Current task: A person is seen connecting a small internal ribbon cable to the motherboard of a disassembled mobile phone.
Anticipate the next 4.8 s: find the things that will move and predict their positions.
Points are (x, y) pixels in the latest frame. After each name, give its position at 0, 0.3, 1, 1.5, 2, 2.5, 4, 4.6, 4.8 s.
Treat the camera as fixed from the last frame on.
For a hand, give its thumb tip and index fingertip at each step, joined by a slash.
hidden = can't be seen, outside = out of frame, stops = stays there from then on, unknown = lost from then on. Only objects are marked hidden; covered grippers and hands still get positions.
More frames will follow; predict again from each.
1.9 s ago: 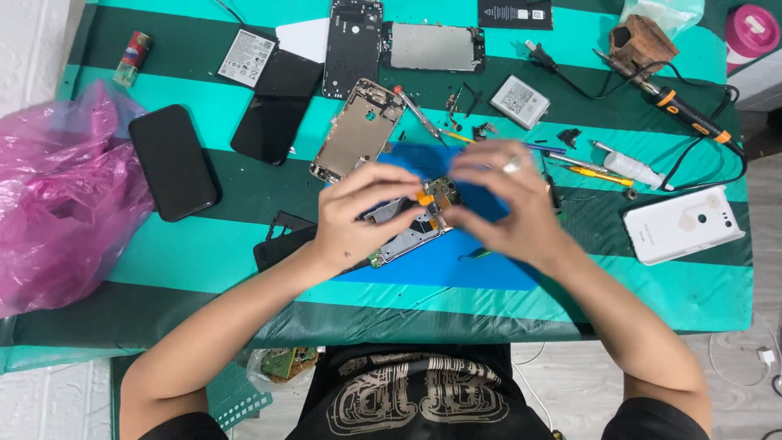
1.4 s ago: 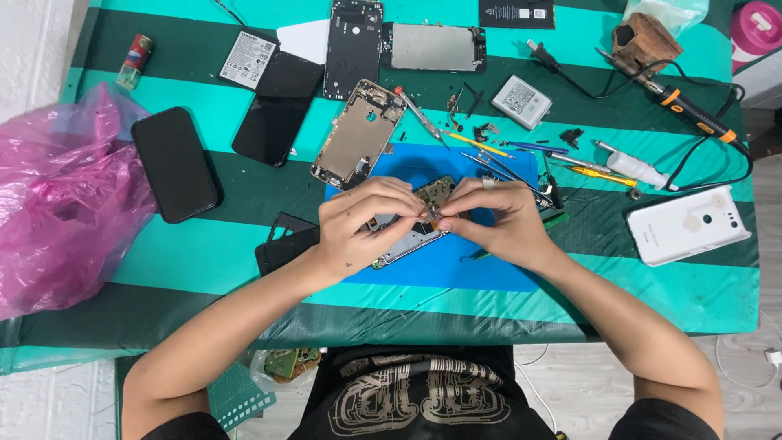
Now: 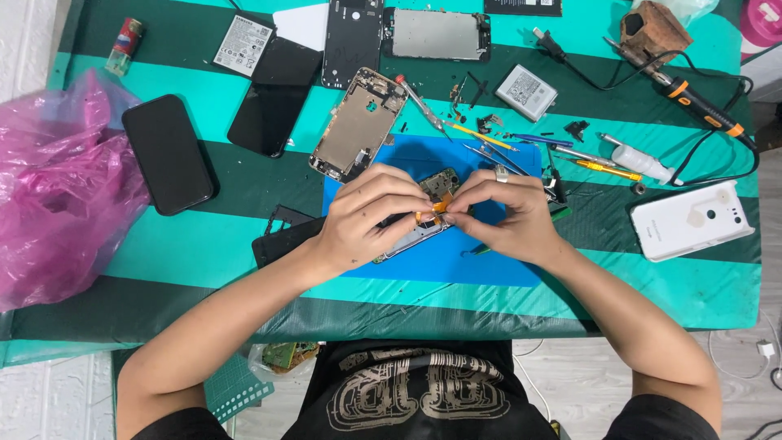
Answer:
small orange ribbon cable: (437, 209) (437, 207) (432, 226) (436, 215) (438, 212) (430, 209) (438, 209) (435, 207) (433, 205)

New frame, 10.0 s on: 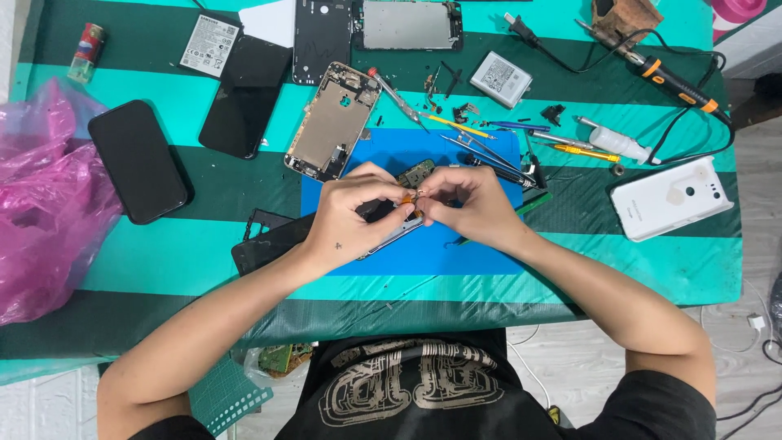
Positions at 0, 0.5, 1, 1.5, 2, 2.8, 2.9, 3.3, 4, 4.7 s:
small orange ribbon cable: (408, 198) (401, 192) (387, 174) (383, 167) (381, 177) (392, 193) (392, 193) (394, 193) (394, 186) (405, 198)
blue-handled metal tweezers: (481, 149) (481, 149) (481, 149) (484, 148) (470, 147) (426, 196) (425, 195) (424, 193) (420, 193) (419, 201)
left hand: (409, 201)/(412, 201) (404, 196)/(409, 193) (390, 181)/(391, 169) (388, 176)/(389, 168) (389, 180)/(393, 171) (402, 192)/(401, 182) (404, 192)/(402, 184) (403, 193)/(404, 185) (394, 187)/(400, 178) (403, 198)/(407, 194)
right hand: (424, 206)/(414, 203) (421, 206)/(413, 201) (550, 118)/(550, 116) (484, 154)/(482, 152) (476, 154)/(460, 137) (428, 196)/(419, 192) (428, 194)/(420, 190) (428, 193)/(420, 189) (427, 195)/(414, 184) (427, 196)/(416, 192)

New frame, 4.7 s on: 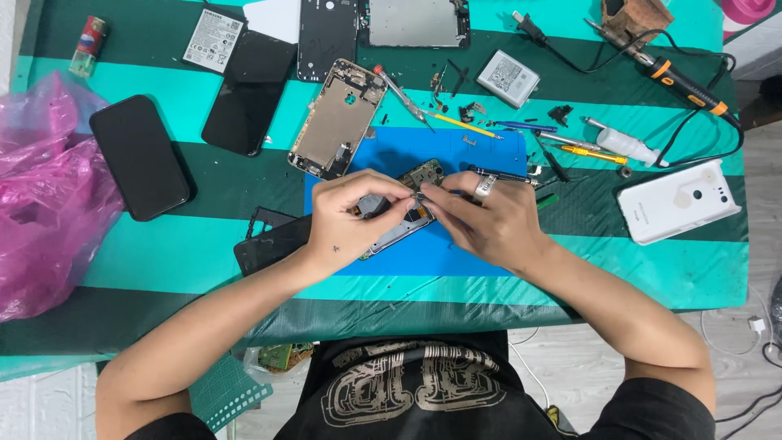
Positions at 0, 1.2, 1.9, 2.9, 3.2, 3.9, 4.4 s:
left hand: (410, 198)/(414, 194) (415, 209)/(409, 217) (411, 210)/(409, 214) (409, 206)/(411, 213) (409, 206)/(412, 216) (411, 203)/(415, 211) (411, 204)/(417, 212)
right hand: (434, 197)/(423, 192) (446, 209)/(426, 205) (448, 205)/(424, 201) (442, 204)/(425, 199) stops

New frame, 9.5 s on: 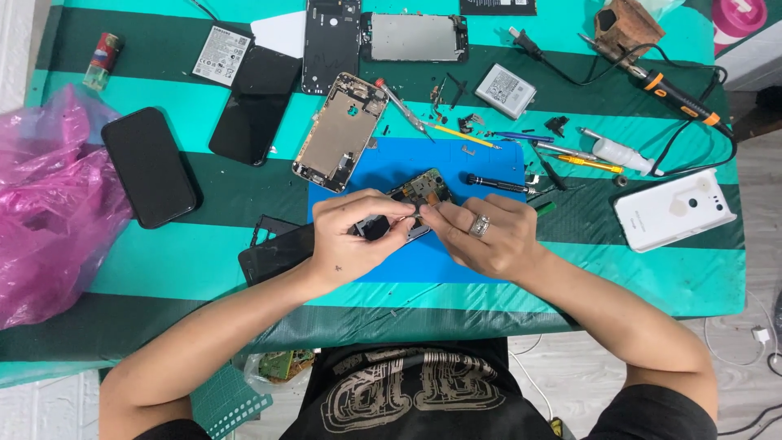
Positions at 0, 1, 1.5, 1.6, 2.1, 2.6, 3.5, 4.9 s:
right hand: (445, 217)/(425, 212) (439, 210)/(444, 219) (435, 211)/(454, 230) (434, 211)/(453, 230) (443, 220)/(426, 209) (444, 219)/(422, 208) (437, 217)/(429, 214) (441, 213)/(442, 219)

